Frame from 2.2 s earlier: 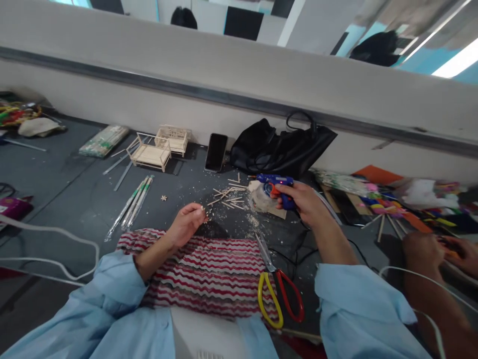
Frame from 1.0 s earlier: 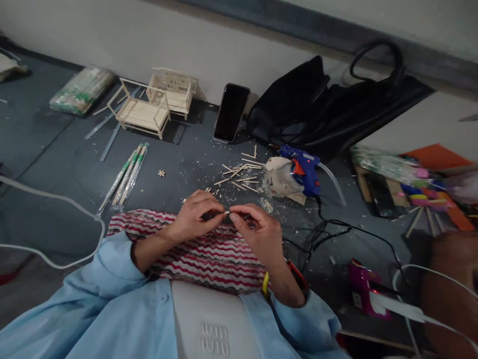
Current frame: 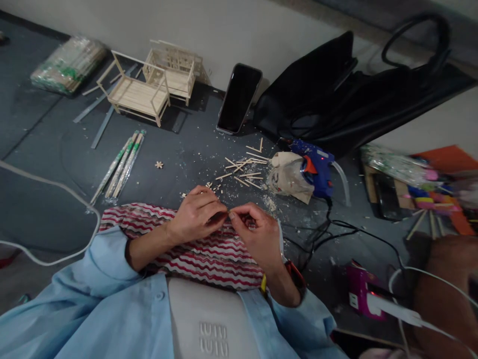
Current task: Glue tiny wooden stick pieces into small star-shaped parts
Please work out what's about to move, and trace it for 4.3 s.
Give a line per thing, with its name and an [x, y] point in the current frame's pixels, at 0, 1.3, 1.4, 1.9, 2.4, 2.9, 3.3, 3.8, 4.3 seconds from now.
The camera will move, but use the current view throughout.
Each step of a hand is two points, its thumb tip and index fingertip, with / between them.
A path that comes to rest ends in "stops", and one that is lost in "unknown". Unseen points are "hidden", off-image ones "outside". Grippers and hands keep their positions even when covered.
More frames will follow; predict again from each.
small partly built wooden star: [228, 212] [196, 173] [196, 171] [199, 174] [212, 195] [214, 199] stops
left hand: [224, 213]/[226, 215] [200, 175]/[196, 180] [200, 174]/[195, 179] [201, 176]/[200, 179] [212, 198]/[212, 198] [214, 202]/[213, 200] [215, 204]/[214, 201] stops
right hand: [232, 213]/[230, 217] [225, 189]/[222, 191] [222, 188]/[218, 189] [219, 189]/[216, 192] [223, 197]/[223, 206] [220, 199]/[221, 208] stops

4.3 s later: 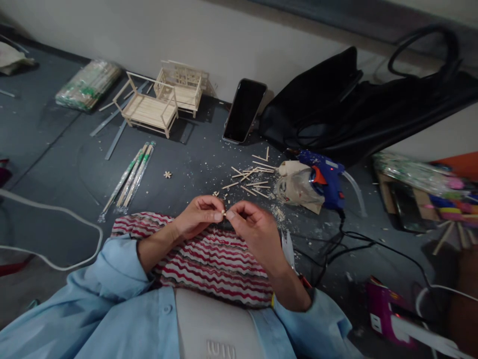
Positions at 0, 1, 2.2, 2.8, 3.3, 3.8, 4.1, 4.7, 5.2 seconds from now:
blue hot glue gun: [326, 171] [326, 171] [326, 171] [326, 171] [326, 171] [311, 193] [271, 202] [253, 211] [249, 213]
small partly built wooden star: [223, 211] [224, 211] [193, 176] [196, 186] stops
left hand: [224, 217]/[222, 213] [223, 213]/[221, 210] [196, 181]/[193, 181] [200, 187]/[198, 190] [197, 188]/[196, 191] [198, 185]/[197, 190] stops
right hand: [227, 211]/[229, 220] [230, 207]/[232, 218] [227, 201]/[224, 202] [229, 202]/[226, 203] [346, 181]/[359, 186] [317, 209]/[304, 202] [273, 222]/[259, 206] [241, 227]/[235, 224] [237, 227]/[232, 224]

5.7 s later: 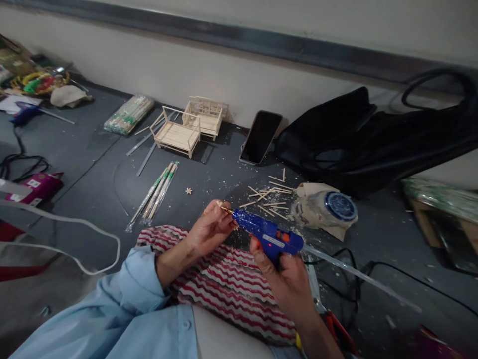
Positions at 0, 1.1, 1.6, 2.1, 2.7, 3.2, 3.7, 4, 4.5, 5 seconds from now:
blue hot glue gun: [270, 236] hidden [341, 203] [345, 205] stops
small partly built wooden star: [220, 204] [206, 195] [211, 196] [212, 195] [215, 196] [219, 200] [224, 205] [226, 208] stops
tiny wooden stick piece: hidden hidden hidden hidden hidden [245, 221] [240, 222] [239, 218] [233, 211] [230, 213]
left hand: [221, 206]/[220, 207] [210, 194]/[206, 199] [214, 198]/[210, 201] [214, 194]/[210, 199] [218, 197]/[213, 200] [221, 203]/[216, 203] [226, 209]/[222, 208] [227, 210]/[224, 210] [226, 213]/[224, 214] [227, 213]/[225, 215]

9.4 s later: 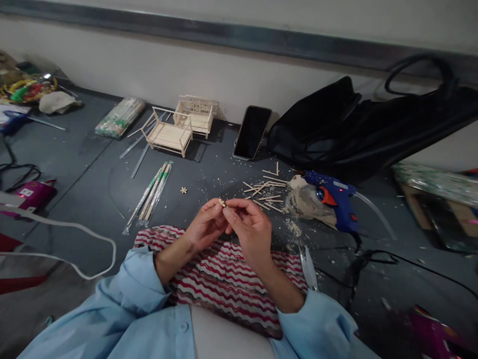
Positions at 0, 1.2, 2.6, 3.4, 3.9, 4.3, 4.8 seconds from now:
small partly built wooden star: [223, 203] [221, 204] [225, 200] [228, 203] [225, 203] [225, 202] [235, 212]
left hand: [224, 205]/[224, 208] [219, 206]/[218, 209] [224, 202]/[221, 201] [227, 205]/[226, 204] [222, 203]/[223, 203] [227, 205]/[223, 204] [236, 217]/[230, 213]
right hand: [225, 208]/[226, 205] [228, 210]/[229, 208] [238, 199]/[237, 199] [241, 200]/[238, 200] [268, 199]/[264, 199] [273, 218]/[269, 218] [243, 211]/[240, 210]

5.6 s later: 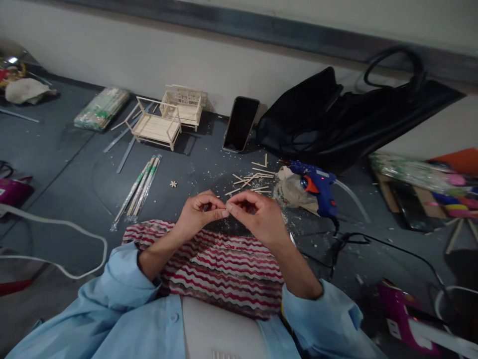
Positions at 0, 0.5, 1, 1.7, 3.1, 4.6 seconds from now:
small partly built wooden star: [227, 207] [228, 207] [232, 203] [233, 204] [220, 199] [225, 208]
left hand: [230, 212]/[225, 210] [231, 210]/[226, 209] [222, 201]/[223, 201] [206, 189]/[205, 205] [219, 196]/[218, 200] [224, 209]/[222, 207]
right hand: [229, 204]/[228, 205] [230, 200]/[229, 202] [233, 196]/[236, 203] [232, 201]/[235, 205] [224, 207]/[228, 203] [274, 194]/[275, 193]

